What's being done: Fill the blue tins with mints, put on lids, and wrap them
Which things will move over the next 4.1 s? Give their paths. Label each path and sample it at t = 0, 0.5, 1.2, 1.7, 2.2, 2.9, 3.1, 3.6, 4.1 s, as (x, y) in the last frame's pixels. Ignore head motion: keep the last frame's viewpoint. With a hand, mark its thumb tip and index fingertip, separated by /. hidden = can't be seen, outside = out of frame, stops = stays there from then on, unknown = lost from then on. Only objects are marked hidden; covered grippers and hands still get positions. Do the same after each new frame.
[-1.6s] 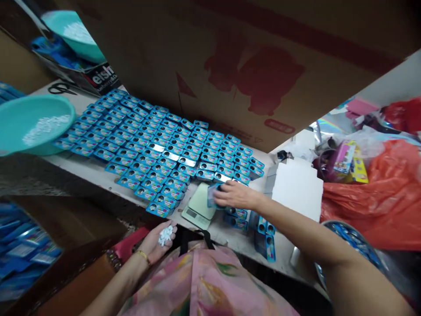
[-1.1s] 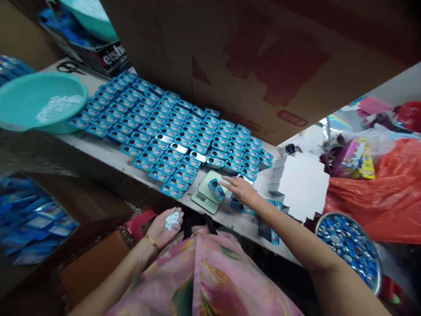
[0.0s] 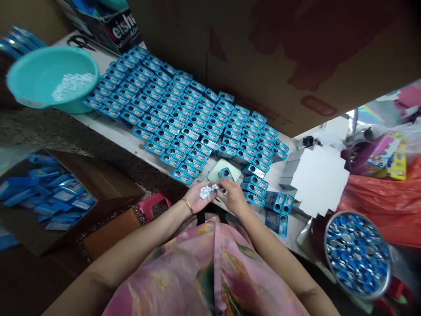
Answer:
handful of white mints: (207, 191) (211, 185) (198, 199) (207, 195) (213, 181) (213, 206) (214, 200) (218, 182) (193, 191)
left hand: (210, 183)/(214, 182) (213, 178)/(218, 177) (200, 191)/(206, 189) (210, 187)/(213, 186) (215, 175)/(219, 173) (218, 201)/(222, 196) (220, 194)/(223, 190) (223, 178)/(225, 174) (197, 187)/(199, 182)
right hand: (219, 190)/(213, 186) (228, 175)/(224, 171) (224, 179)/(221, 174) (215, 195)/(210, 190) (229, 175)/(226, 171) (222, 204)/(217, 201) (224, 196)/(221, 192) (232, 176)/(227, 172) (232, 180)/(225, 176)

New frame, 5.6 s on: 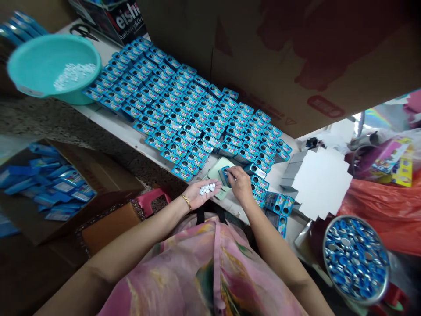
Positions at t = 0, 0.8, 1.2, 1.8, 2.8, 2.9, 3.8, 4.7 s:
handful of white mints: (207, 189) (199, 209) (200, 209) (206, 192) (202, 209) (202, 208) (201, 209) (197, 203)
left hand: (212, 181)/(217, 180) (205, 199)/(208, 201) (205, 199)/(208, 200) (210, 185)/(217, 184) (207, 198)/(210, 199) (208, 199)/(212, 199) (208, 194)/(210, 199) (203, 192)/(211, 193)
right hand: (230, 173)/(225, 170) (206, 212)/(203, 208) (209, 208)/(204, 207) (229, 175)/(226, 172) (209, 209)/(204, 205) (210, 209)/(206, 207) (206, 211)/(201, 205) (233, 173)/(230, 170)

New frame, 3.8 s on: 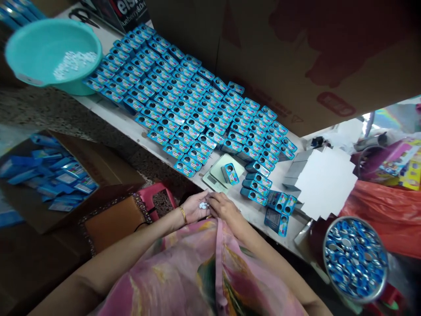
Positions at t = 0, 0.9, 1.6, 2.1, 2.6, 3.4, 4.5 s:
blue mint tin: (230, 173) (230, 173) (230, 173) (230, 173) (230, 173) (241, 167) (284, 169)
handful of white mints: (203, 205) (199, 199) (197, 203) (196, 203) (190, 201) (191, 197) (187, 197)
left hand: (210, 191)/(213, 196) (206, 188)/(214, 190) (205, 193)/(211, 195) (204, 194)/(209, 195) (194, 197)/(197, 193) (193, 194)/(196, 186) (190, 196)/(190, 186)
right hand: (208, 208)/(203, 202) (237, 171)/(234, 168) (230, 195)/(226, 192) (237, 179)/(233, 174) (235, 187)/(243, 174) (242, 173)/(247, 162) (294, 144)/(291, 144)

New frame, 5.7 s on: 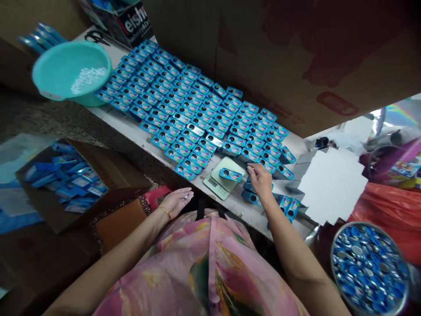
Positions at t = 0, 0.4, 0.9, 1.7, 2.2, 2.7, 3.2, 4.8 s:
blue mint tin: (283, 227) (283, 227) (283, 227) (283, 227) (283, 231) (225, 176) stops
handful of white mints: (186, 197) (186, 195) (191, 193) (196, 189) (202, 187) (190, 185) hidden hidden
left hand: (188, 194)/(190, 189) (187, 194)/(189, 189) (191, 191)/(194, 186) (197, 187)/(200, 180) (203, 185)/(206, 179) (199, 185)/(200, 183) (201, 176)/(203, 177) unknown
right hand: (250, 168)/(247, 165) (244, 170)/(243, 165) (231, 178)/(230, 167) (321, 172)/(319, 167) (287, 238)/(292, 228) (229, 182)/(231, 168) (245, 217)/(243, 208) (233, 238)/(234, 238)

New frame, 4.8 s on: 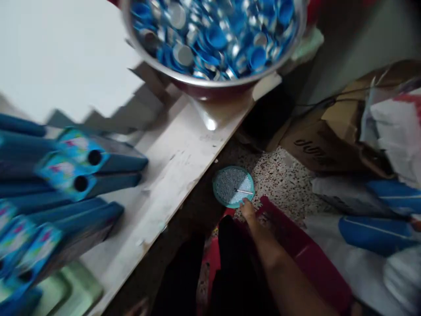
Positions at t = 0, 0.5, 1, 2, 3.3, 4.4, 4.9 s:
handful of white mints: hidden hidden (247, 190) outside hidden hidden hidden
right hand: (240, 198)/(242, 195) (227, 189)/(228, 183) (245, 191)/(243, 189) unknown

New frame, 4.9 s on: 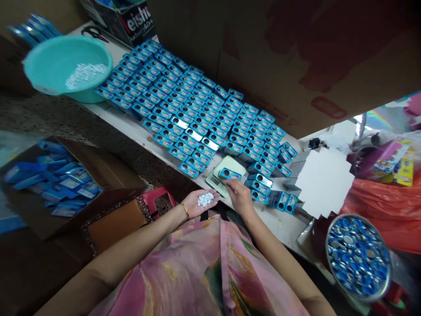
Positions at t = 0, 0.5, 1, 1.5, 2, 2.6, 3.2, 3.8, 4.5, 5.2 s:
handful of white mints: (205, 199) (206, 206) (210, 190) (206, 205) (206, 207) (208, 192) (207, 203) (208, 203) (212, 207) (201, 205)
left hand: (208, 192)/(214, 191) (212, 197)/(215, 198) (213, 185)/(220, 183) (211, 197)/(218, 195) (212, 198)/(218, 197) (210, 185)/(218, 182) (212, 195)/(220, 193) (212, 196)/(219, 195) (216, 201)/(222, 199) (205, 198)/(212, 196)
right hand: (225, 188)/(219, 183) (214, 205)/(210, 200) (227, 181)/(223, 179) (215, 207)/(211, 200) (215, 207)/(210, 201) (230, 175)/(226, 172) (215, 206)/(212, 201) (215, 208)/(213, 206) (233, 199)/(228, 197) (243, 196)/(238, 192)

